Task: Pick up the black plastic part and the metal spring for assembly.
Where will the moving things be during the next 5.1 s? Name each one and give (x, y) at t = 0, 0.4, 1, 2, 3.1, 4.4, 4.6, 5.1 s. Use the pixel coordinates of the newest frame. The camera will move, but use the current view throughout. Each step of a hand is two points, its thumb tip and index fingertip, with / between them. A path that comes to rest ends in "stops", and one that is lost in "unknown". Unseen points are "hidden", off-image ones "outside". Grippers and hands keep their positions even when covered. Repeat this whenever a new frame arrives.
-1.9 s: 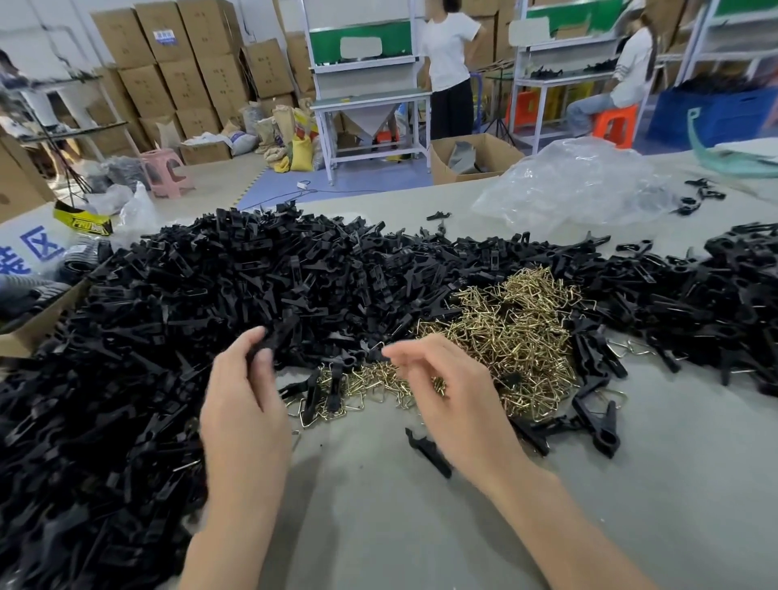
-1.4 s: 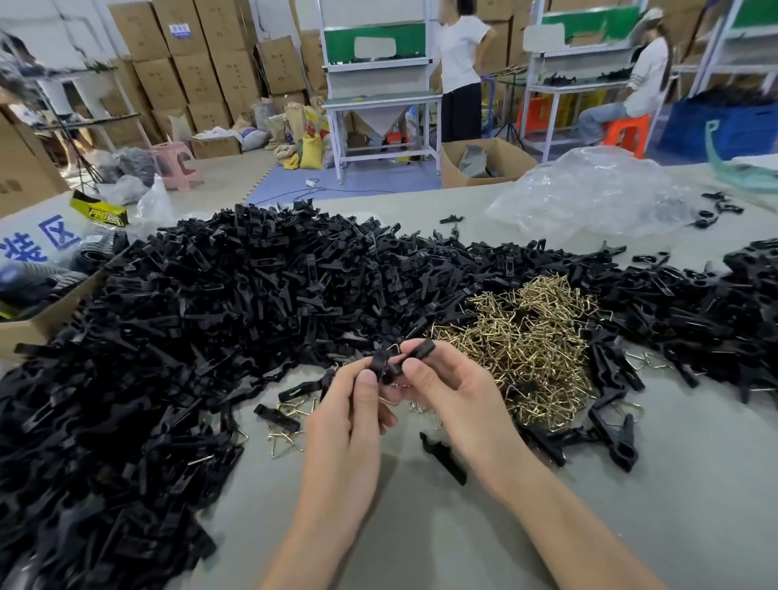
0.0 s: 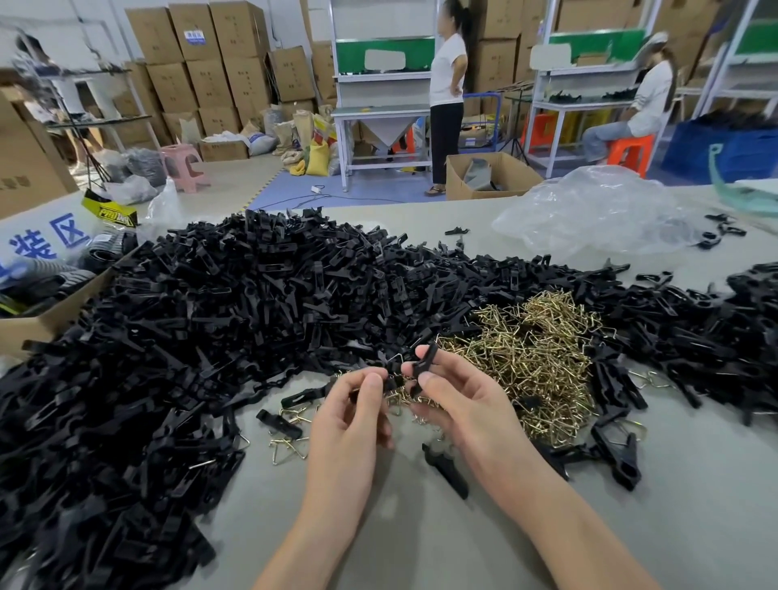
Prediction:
black plastic clip: (424, 362) (422, 362) (412, 370) (406, 374) (420, 365) (403, 393) stops
black plastic clip half: (379, 386) (377, 384) (384, 379) (396, 370) hidden hidden hidden hidden
left hand: (376, 376)/(390, 367) (380, 377)/(393, 366) (387, 380)/(398, 365) (398, 389)/(394, 363) (395, 411)/(390, 412) (374, 374)/(376, 379) (373, 374)/(375, 382) (379, 397)/(406, 417)
right hand: (419, 377)/(412, 351) (419, 379)/(414, 347) (411, 385)/(400, 355) (413, 384)/(403, 354) (418, 383)/(423, 348) (397, 410)/(395, 374) (397, 410)/(396, 374) (391, 418)/(395, 373)

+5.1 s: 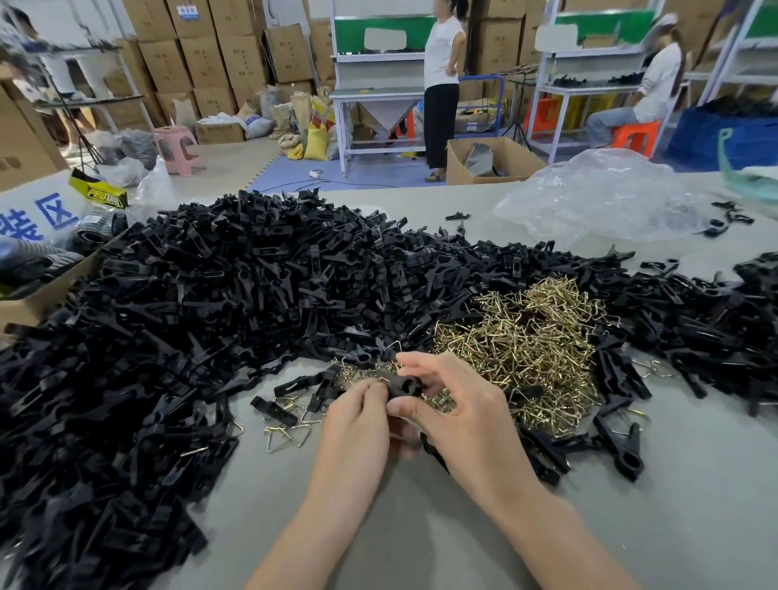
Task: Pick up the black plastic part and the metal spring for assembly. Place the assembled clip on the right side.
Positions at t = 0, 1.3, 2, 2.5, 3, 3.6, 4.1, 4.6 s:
black plastic clip: (401, 384) (397, 408) (651, 256) hidden hidden hidden hidden hidden
black plastic clip: hidden hidden hidden hidden hidden (396, 344) (424, 358) (410, 370)
black plastic clip half: hidden hidden hidden hidden hidden (377, 348) (364, 369) (390, 366)
left hand: (377, 384)/(404, 406) (387, 360)/(429, 376) (347, 357)/(383, 362) (340, 369)/(355, 357) (305, 376)/(305, 369) (378, 351)/(393, 342) (360, 358)/(378, 347) (376, 368)/(387, 343)
right hand: (389, 406)/(393, 360) (377, 410)/(367, 397) (640, 272)/(665, 252) (496, 335)/(510, 288) (416, 383)/(393, 356) (408, 355)/(392, 333) (427, 348)/(408, 348) (406, 372)/(386, 357)

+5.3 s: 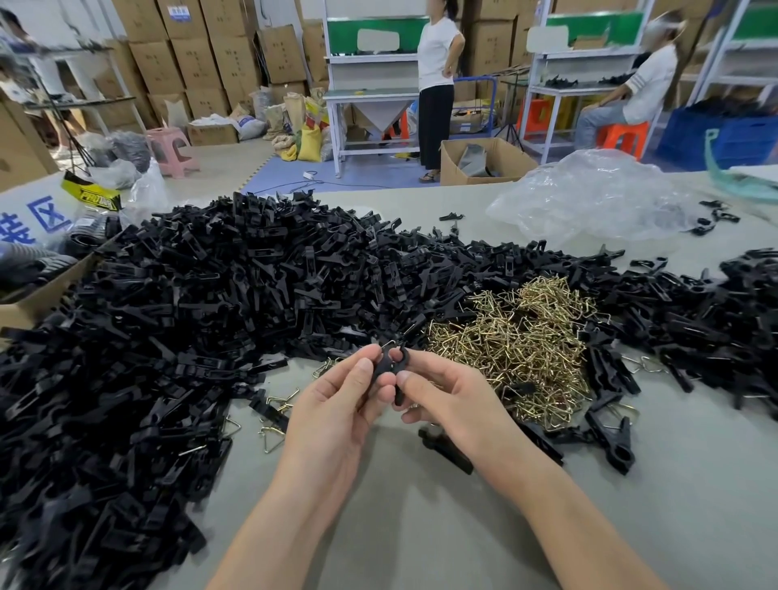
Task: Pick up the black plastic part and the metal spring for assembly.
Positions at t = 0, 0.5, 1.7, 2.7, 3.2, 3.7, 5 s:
black plastic clip: (397, 370) (397, 370) (435, 342) (424, 353) (415, 356) (412, 355) (400, 367)
left hand: (367, 365)/(380, 350) (367, 365)/(379, 351) (380, 390)/(369, 382) (381, 381)/(382, 380) (371, 374)/(386, 373) stops
right hand: (398, 375)/(381, 355) (397, 375)/(379, 354) (441, 345)/(448, 329) (423, 360)/(438, 344) (427, 357)/(426, 346) (430, 350)/(403, 347) (410, 372)/(406, 353)

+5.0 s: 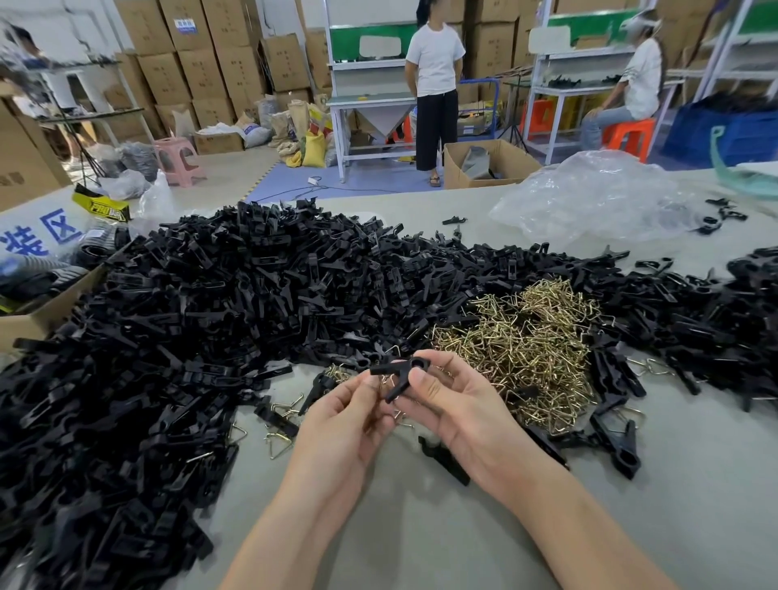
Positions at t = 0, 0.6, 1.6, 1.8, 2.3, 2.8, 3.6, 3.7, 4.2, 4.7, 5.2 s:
black plastic clip: (402, 372) (414, 360) (407, 371) (404, 375) (402, 378) (403, 374) (406, 373) (405, 373) (401, 376) (403, 388) (399, 398)
left hand: (379, 379)/(394, 380) (385, 387)/(393, 374) (387, 387)/(387, 361) (387, 390)/(383, 361) (385, 387)/(386, 365) (386, 392)/(384, 358) (389, 377)/(406, 363) (388, 374)/(408, 357) (385, 381)/(408, 357) (390, 393)/(410, 371) (391, 401)/(410, 382)
right hand: (412, 377)/(409, 358) (428, 364)/(424, 343) (421, 371)/(412, 353) (417, 375)/(410, 357) (412, 378)/(405, 361) (417, 375)/(408, 356) (417, 376)/(411, 361) (416, 375)/(408, 361) (420, 375)/(406, 365) (422, 376)/(414, 382) (416, 388)/(410, 391)

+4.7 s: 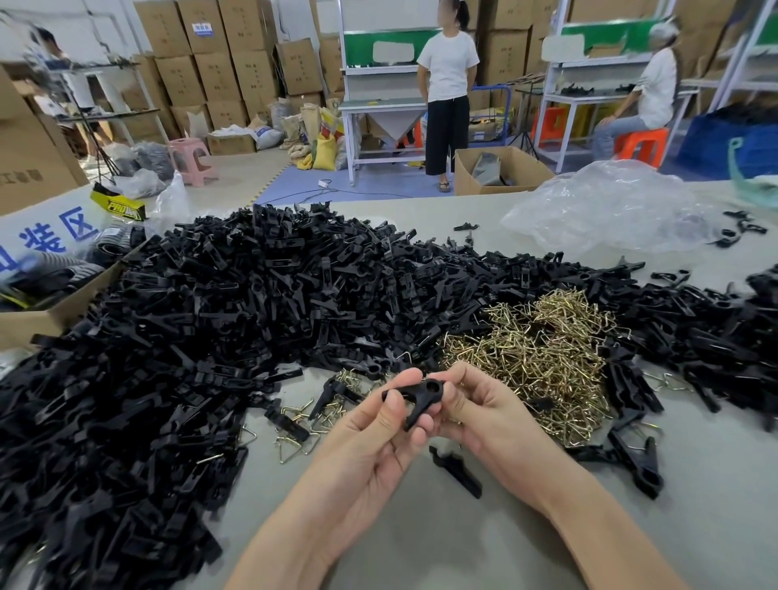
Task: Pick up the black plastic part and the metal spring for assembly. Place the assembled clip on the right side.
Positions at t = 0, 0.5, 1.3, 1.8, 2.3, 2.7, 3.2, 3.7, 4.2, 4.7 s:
black plastic clip: (418, 397) (414, 407) (658, 250) hidden hidden hidden hidden hidden hidden hidden
black plastic clip: hidden hidden hidden hidden (429, 357) (429, 356) (426, 360) (407, 363) (421, 377) (397, 386)
black plastic clip half: hidden hidden hidden hidden hidden (311, 354) (288, 376) (328, 392) (358, 379) (376, 372)
left hand: (405, 402)/(426, 379) (406, 410)/(425, 391) (374, 375)/(406, 381) (329, 355)/(360, 363) (328, 377)/(334, 327) (321, 356)/(313, 330) (302, 360)/(304, 353) (355, 370)/(365, 382) (367, 382)/(372, 358) (358, 366)/(382, 374)
right hand: (437, 385)/(429, 391) (430, 397)/(424, 400) (666, 273)/(653, 253) (426, 342)/(445, 313) (427, 363)/(418, 346) (429, 360)/(419, 343) (426, 364)/(415, 347) (409, 366)/(396, 349) (424, 356)/(420, 363) (396, 388)/(383, 359)

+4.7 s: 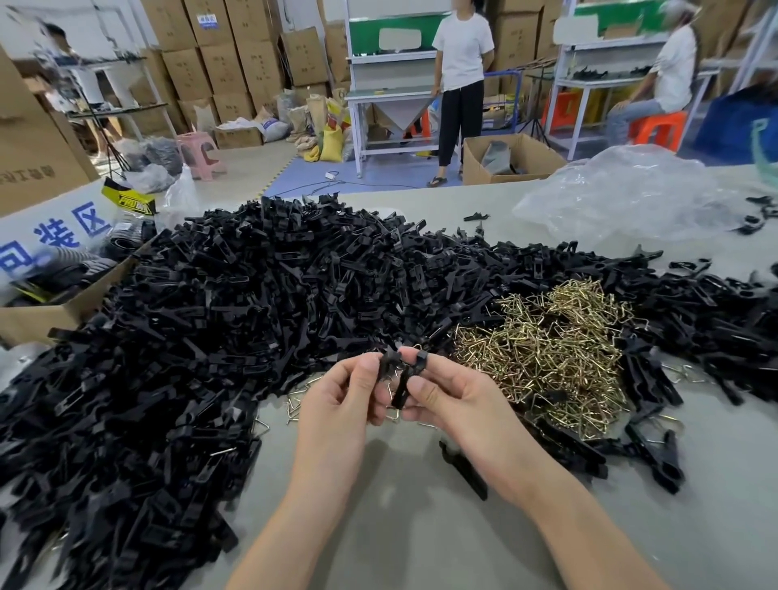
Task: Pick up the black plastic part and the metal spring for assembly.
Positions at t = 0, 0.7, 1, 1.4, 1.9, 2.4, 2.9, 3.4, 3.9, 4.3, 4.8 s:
black plastic clip: (408, 378) (405, 381) (405, 383) (421, 367) (440, 360) (427, 357) (420, 363) (414, 373) (413, 375) (413, 389) (402, 374)
left hand: (369, 358)/(393, 366) (377, 358)/(405, 373) (390, 366)/(405, 366) (370, 373)/(378, 367) (378, 388)/(376, 392) (395, 370)/(403, 379) (404, 373)/(413, 381) (412, 372)/(437, 381) (397, 371)/(420, 352) (403, 383)/(417, 374) (374, 351)/(415, 351)
right hand: (407, 381)/(394, 351) (396, 391)/(388, 357) (398, 389)/(395, 347) (421, 371)/(426, 349) (438, 357)/(443, 339) (434, 364)/(432, 340) (433, 370)/(424, 344) (432, 368)/(416, 349) (432, 366)/(410, 356) (429, 377)/(409, 367) (421, 379)/(410, 357)

